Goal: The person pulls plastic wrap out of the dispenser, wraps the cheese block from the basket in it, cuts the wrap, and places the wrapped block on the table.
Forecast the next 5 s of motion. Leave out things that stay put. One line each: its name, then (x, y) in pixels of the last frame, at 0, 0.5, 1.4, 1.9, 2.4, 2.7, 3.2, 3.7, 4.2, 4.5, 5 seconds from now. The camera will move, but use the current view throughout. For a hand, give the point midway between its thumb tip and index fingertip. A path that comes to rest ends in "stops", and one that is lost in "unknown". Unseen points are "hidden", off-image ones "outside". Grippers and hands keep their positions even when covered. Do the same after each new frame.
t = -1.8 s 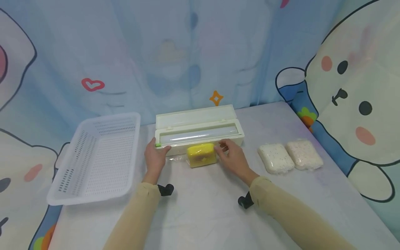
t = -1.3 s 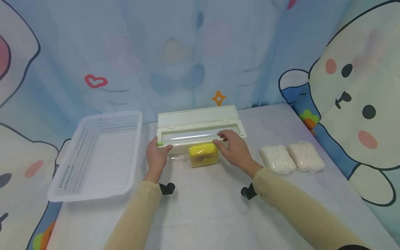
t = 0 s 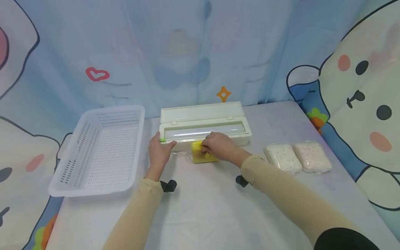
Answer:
right hand: (214, 149) (214, 149) (179, 135) (174, 141) (175, 141) (178, 139) (182, 140) (193, 139) (209, 139) (214, 139) (222, 138)

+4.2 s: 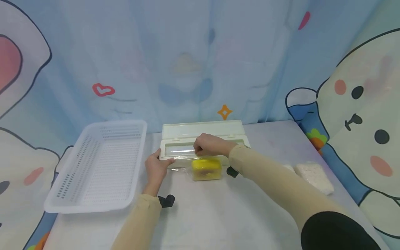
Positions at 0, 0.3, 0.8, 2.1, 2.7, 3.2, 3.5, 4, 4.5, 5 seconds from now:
left hand: (180, 153) (179, 153) (179, 153) (179, 153) (179, 153) (180, 153) (177, 154) (183, 162) (202, 168) (201, 166)
right hand: (210, 154) (215, 154) (223, 154) (253, 153) (257, 153) (257, 150) (253, 160) (245, 160) (235, 163) (233, 164)

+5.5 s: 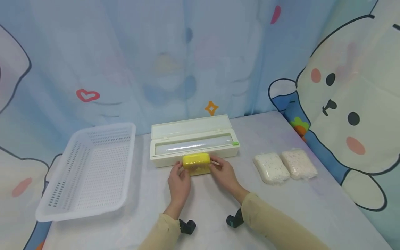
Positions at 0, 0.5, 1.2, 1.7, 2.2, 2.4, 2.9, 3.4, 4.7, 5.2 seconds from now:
yellow cheese block in plastic wrap: (196, 164) (196, 165) (199, 172) (198, 175) (198, 176) (198, 176) (198, 176) (207, 186) stops
left hand: (196, 165) (197, 163) (199, 161) (197, 164) (196, 169) (196, 170) (198, 170) (218, 166) (217, 185) (209, 186)
right hand: (220, 159) (219, 157) (219, 159) (221, 159) (222, 165) (224, 166) (223, 170) (222, 198) (221, 185) (222, 185)

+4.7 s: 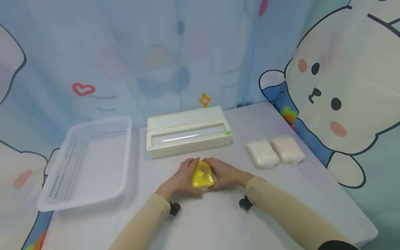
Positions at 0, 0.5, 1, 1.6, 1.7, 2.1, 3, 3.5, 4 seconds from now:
yellow cheese block in plastic wrap: (202, 176) (201, 175) (200, 176) (198, 165) (197, 162) (197, 158) (201, 175) (201, 174) hidden
left hand: (212, 174) (204, 175) (205, 175) (199, 161) (198, 158) (199, 160) (201, 169) (210, 172) unknown
right hand: (216, 173) (217, 173) (218, 173) (219, 159) (219, 155) (219, 154) (221, 164) (213, 172) unknown

